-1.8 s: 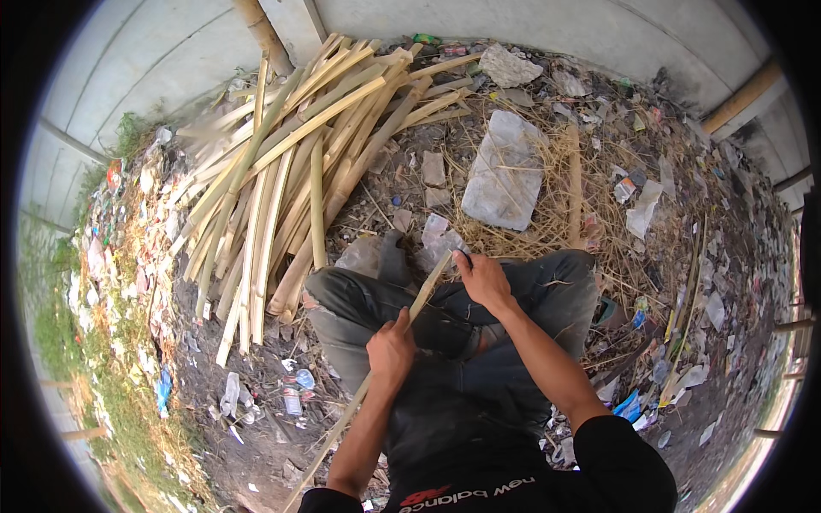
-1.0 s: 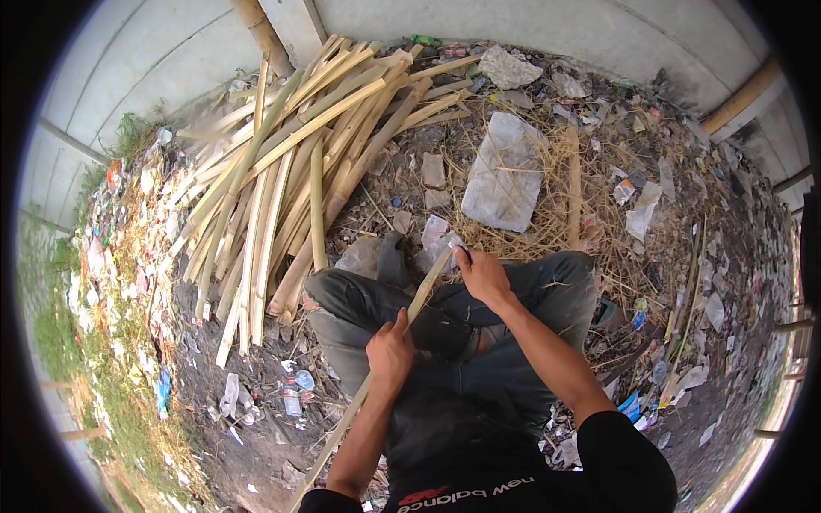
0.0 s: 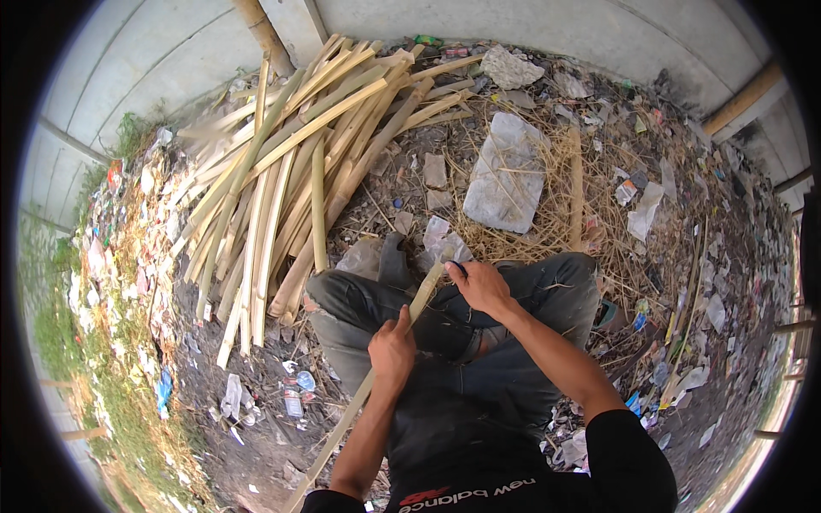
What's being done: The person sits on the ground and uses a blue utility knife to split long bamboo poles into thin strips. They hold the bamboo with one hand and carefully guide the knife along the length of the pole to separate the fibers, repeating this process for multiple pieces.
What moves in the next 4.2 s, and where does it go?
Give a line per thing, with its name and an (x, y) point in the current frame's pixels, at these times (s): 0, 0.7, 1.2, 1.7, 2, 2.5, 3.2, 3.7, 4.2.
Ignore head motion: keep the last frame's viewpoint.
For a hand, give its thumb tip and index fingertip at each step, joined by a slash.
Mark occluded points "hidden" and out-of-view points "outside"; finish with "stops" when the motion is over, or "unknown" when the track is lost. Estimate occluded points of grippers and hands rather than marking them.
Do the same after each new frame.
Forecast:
long flat bamboo strip: (377, 367) (382, 360) (372, 375) (376, 354) (378, 350) (378, 346) (390, 331) (418, 303) (439, 274)
blue utility knife: (459, 269) (447, 281) (442, 276) (444, 279) (435, 277) (442, 276) (459, 269) (506, 227) (514, 196)
left hand: (407, 327)/(405, 305) (408, 324)/(405, 303) (412, 324)/(404, 304) (411, 313)/(409, 306) (409, 308)/(404, 297) (396, 304)/(393, 300) (376, 302)/(371, 301) (341, 375)/(314, 352) (365, 400)/(358, 398)
right hand: (453, 257)/(468, 274) (436, 280)/(449, 296) (425, 283)/(440, 285) (420, 289)/(431, 286) (412, 283)/(423, 289) (415, 274)/(426, 286) (434, 262)/(441, 273) (499, 196)/(498, 212) (523, 157)/(510, 172)

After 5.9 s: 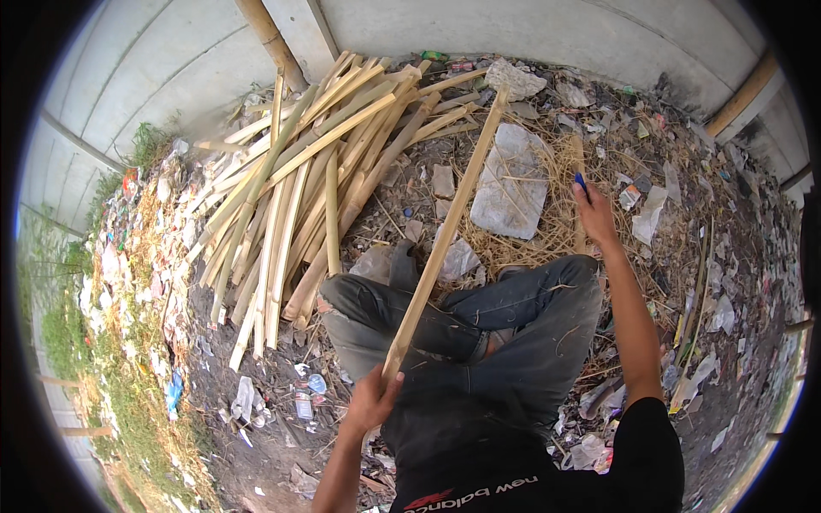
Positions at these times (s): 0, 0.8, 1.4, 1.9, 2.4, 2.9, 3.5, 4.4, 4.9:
long flat bamboo strip: (448, 235) (464, 221) (451, 268) (460, 195) (474, 245) (471, 248) (475, 204) (479, 292) (463, 190)
blue utility knife: (584, 187) (449, 282) (633, 183) (453, 288) (504, 211) (614, 176) (475, 253) (637, 181) (481, 264)
left hand: (399, 376)/(391, 377) (426, 335)/(415, 344) (366, 414)/(358, 414) (428, 330)/(419, 300) (409, 378)/(407, 350) (384, 383)/(380, 401) (425, 324)/(420, 343) (358, 419)/(349, 426) (433, 316)/(418, 332)
right hand: (574, 185)/(575, 198) (463, 259)/(489, 265) (621, 174)/(624, 198) (447, 295)/(468, 296) (505, 205)/(519, 220) (603, 166)/(606, 191) (465, 264)/(485, 271) (624, 164)/(624, 189) (475, 270)/(497, 277)

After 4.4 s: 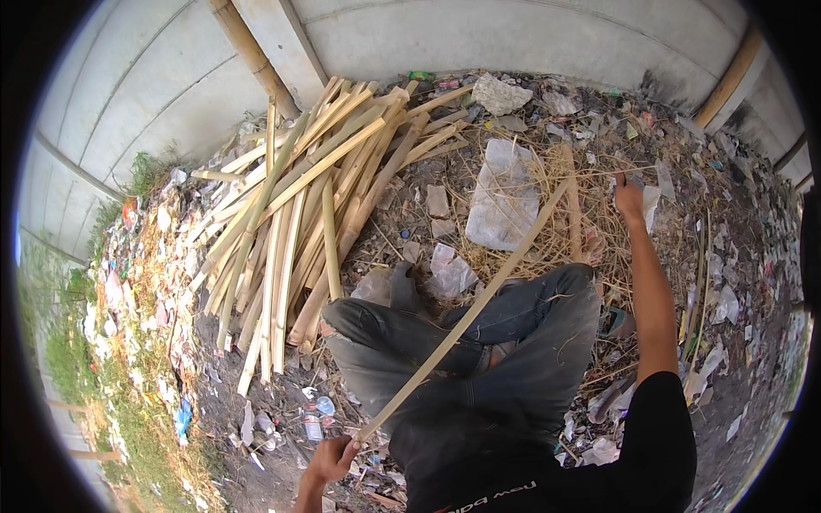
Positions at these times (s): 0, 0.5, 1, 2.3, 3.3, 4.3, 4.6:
long flat bamboo strip: (476, 308) (452, 211) (471, 242) (451, 195) (458, 251) (464, 276) (452, 275)
blue utility knife: (625, 183) (474, 281) (484, 251) (430, 313) (518, 173) (544, 223) (543, 183)
left hand: (365, 439)/(357, 445) (432, 334)/(418, 351) (426, 363)/(410, 368) (413, 333)/(412, 340) (365, 422)/(363, 423) (354, 424)/(351, 430) (343, 415)/(338, 423)
right hand: (610, 169)/(612, 193) (468, 287)/(491, 292) (470, 262)/(492, 276) (424, 324)/(450, 317) (501, 178)/(522, 186) (543, 247)/(555, 243) (526, 195)/(531, 173)

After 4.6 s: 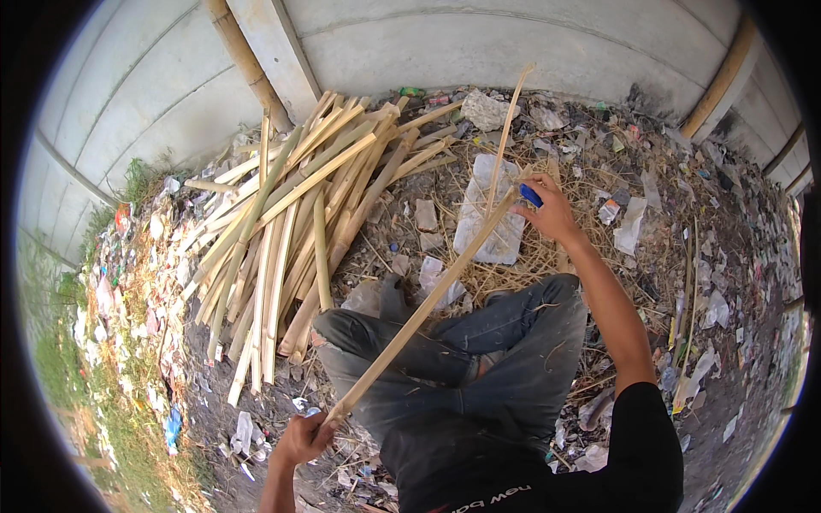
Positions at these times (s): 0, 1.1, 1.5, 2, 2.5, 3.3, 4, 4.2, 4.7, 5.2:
long flat bamboo strip: (443, 286) (419, 300) (443, 280) (438, 285) (461, 332) (459, 231) (468, 275) (466, 248) (481, 239) (478, 247)
blue utility knife: (531, 196) (523, 204) (430, 334) (437, 313) (593, 205) (442, 314) (484, 256) (433, 352) (444, 336) (457, 327)
left hand: (334, 423)/(330, 432) (364, 414)/(365, 426) (412, 362)/(416, 376) (405, 370)/(406, 383) (352, 452)/(350, 462) (415, 365)/(415, 343) (401, 402)/(401, 382) (412, 377)/(412, 358) (411, 376)/(409, 355) (415, 382)/(411, 359)
right hand: (515, 208)/(520, 187) (520, 208)/(523, 226) (427, 340)/(446, 340) (441, 307)/(459, 305) (582, 206)/(592, 217) (438, 314)/(458, 308) (474, 266)/(484, 268) (430, 356)/(446, 346) (441, 333)/(456, 322) (451, 332)/(469, 325)

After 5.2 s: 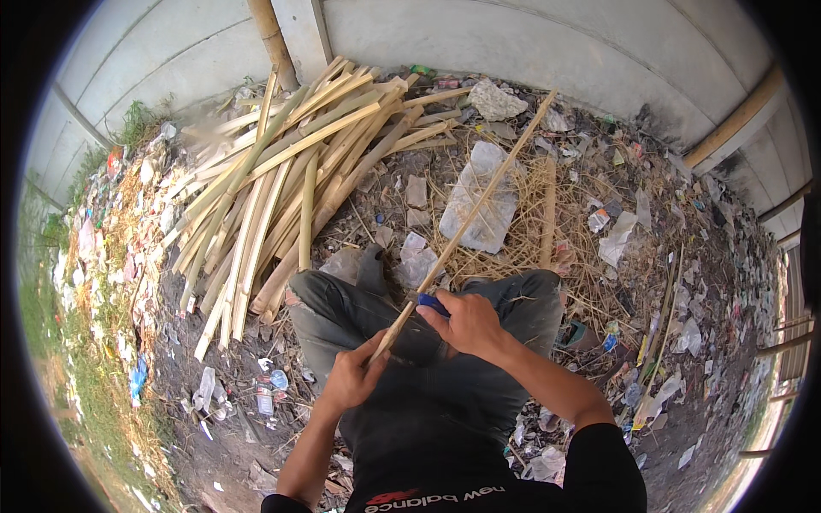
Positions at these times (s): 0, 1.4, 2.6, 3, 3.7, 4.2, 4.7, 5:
long flat bamboo strip: (464, 227) (475, 175) (430, 197) (446, 220) (448, 212) (460, 262) (446, 239) (448, 237)
blue utility knife: (432, 304) (451, 263) (445, 301) (453, 247) (431, 284) (547, 199) (427, 303) (412, 313)
left hand: (384, 354)/(382, 331) (403, 323)/(394, 304) (387, 329)/(384, 305) (394, 341)/(386, 315) (386, 337)/(377, 312) (364, 388)/(364, 365) (378, 359)/(386, 343) (373, 356)/(382, 340)
right hand: (425, 307)/(445, 304) (418, 274)/(420, 259) (437, 305)/(454, 303) (447, 251)/(464, 263) (428, 277)/(448, 280) (538, 202)/(537, 224) (414, 313)/(438, 307) (408, 312)/(431, 307)

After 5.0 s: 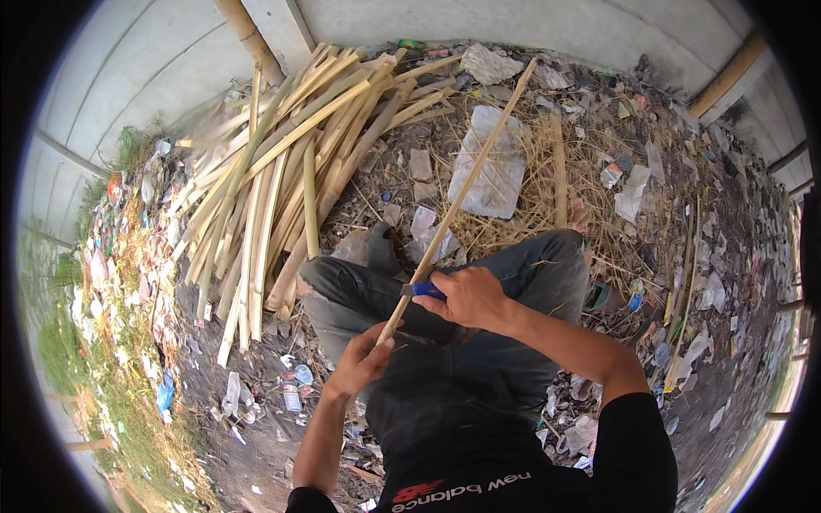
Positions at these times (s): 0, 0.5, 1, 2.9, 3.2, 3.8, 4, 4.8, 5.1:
long flat bamboo strip: (457, 205) (460, 256) (445, 253) (421, 238) (427, 230) (418, 245) (433, 263) (415, 232) (452, 244)
blue utility knife: (427, 290) (548, 161) (544, 144) (463, 229) (425, 270) (456, 217) (599, 153) (462, 192) (577, 151)
left hand: (391, 340)/(399, 322) (372, 384)/(381, 365) (357, 387)/(372, 372) (372, 351)/(394, 338) (386, 337)/(409, 322) (367, 356)/(387, 340) (335, 404)/(357, 393) (355, 368)/(373, 349) (336, 417)/(355, 394)
right hand: (423, 289)/(447, 281) (537, 157)/(548, 181) (532, 142)/(547, 155) (452, 235)/(471, 242) (419, 277)/(443, 276) (447, 221)/(469, 223) (592, 145)/(592, 168) (452, 196)/(471, 205) (566, 143)/(571, 167)

